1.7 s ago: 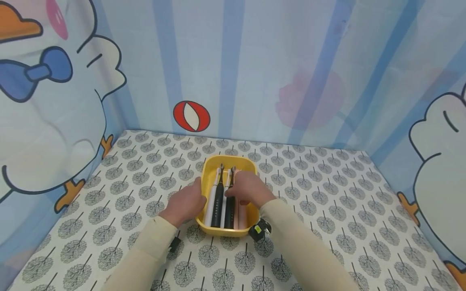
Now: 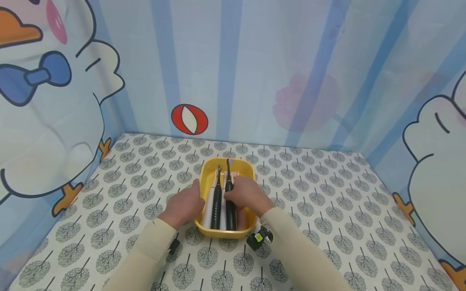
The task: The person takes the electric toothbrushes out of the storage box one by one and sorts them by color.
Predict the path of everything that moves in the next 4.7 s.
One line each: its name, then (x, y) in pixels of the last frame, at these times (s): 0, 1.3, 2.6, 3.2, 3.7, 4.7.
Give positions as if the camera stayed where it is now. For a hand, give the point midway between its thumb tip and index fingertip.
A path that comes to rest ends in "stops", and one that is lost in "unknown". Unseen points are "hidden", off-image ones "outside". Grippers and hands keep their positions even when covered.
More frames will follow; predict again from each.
black electric toothbrush: (230, 195) (250, 160) (270, 156) (269, 160) stops
right hand: (229, 193) (246, 162) (266, 157) (266, 161) (267, 163) (273, 162)

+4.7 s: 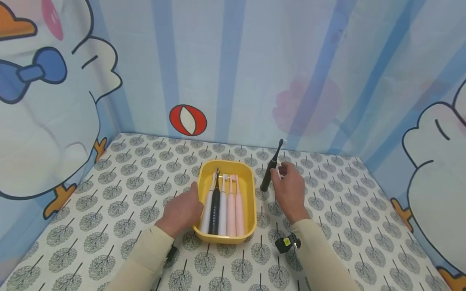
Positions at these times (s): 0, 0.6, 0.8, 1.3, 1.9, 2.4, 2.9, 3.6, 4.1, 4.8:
right hand: (273, 165) (261, 162) (255, 164) (239, 169) (227, 183) (221, 193) (217, 196) stops

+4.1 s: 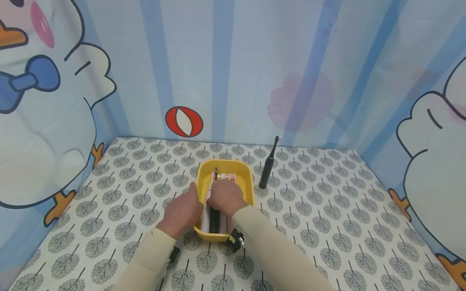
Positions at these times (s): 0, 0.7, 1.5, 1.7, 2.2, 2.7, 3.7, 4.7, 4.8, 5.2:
black electric toothbrush: (215, 205) (215, 204) (216, 204) (216, 204) (217, 205) (220, 201) (235, 171) (274, 164) (275, 165) (275, 170)
right hand: (214, 198) (214, 198) (214, 199) (214, 199) (215, 200) (219, 197) (234, 172) (268, 165) (270, 165) (270, 170)

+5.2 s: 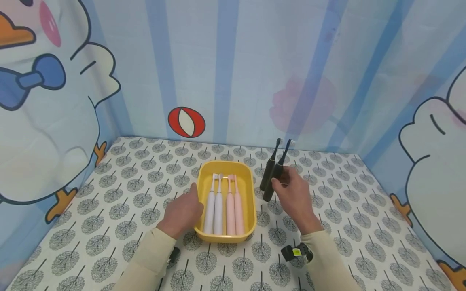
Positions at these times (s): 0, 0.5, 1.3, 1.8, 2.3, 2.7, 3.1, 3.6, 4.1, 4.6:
black electric toothbrush: (277, 172) (271, 175) (269, 179) stops
right hand: (271, 172) (266, 175) (264, 179) (264, 180) (265, 181) (268, 181) (273, 182) (265, 179) (242, 175) (237, 184)

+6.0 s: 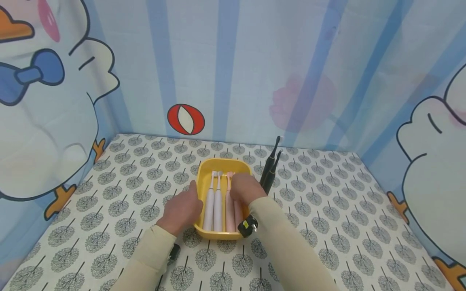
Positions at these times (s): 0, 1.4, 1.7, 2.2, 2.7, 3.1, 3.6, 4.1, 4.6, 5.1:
pink electric toothbrush: (237, 204) (236, 203) (236, 202) (236, 196) (234, 189) (235, 179) (241, 176) (250, 176) (272, 176) (288, 175)
right hand: (234, 189) (233, 193) (233, 193) (234, 188) (234, 183) (234, 176) (238, 173) (248, 175) (268, 175) (283, 172)

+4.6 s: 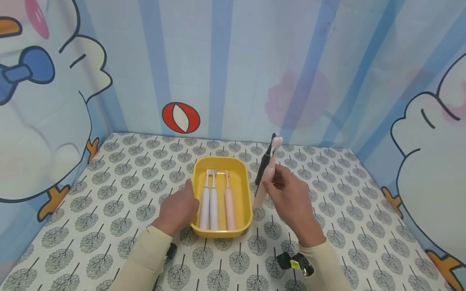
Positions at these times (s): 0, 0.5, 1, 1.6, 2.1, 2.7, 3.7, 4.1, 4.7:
pink electric toothbrush: (267, 174) (283, 172) (283, 165) stops
right hand: (264, 173) (279, 170) (279, 162) (278, 159) (277, 160) (277, 162) (286, 163) (279, 168) (252, 170)

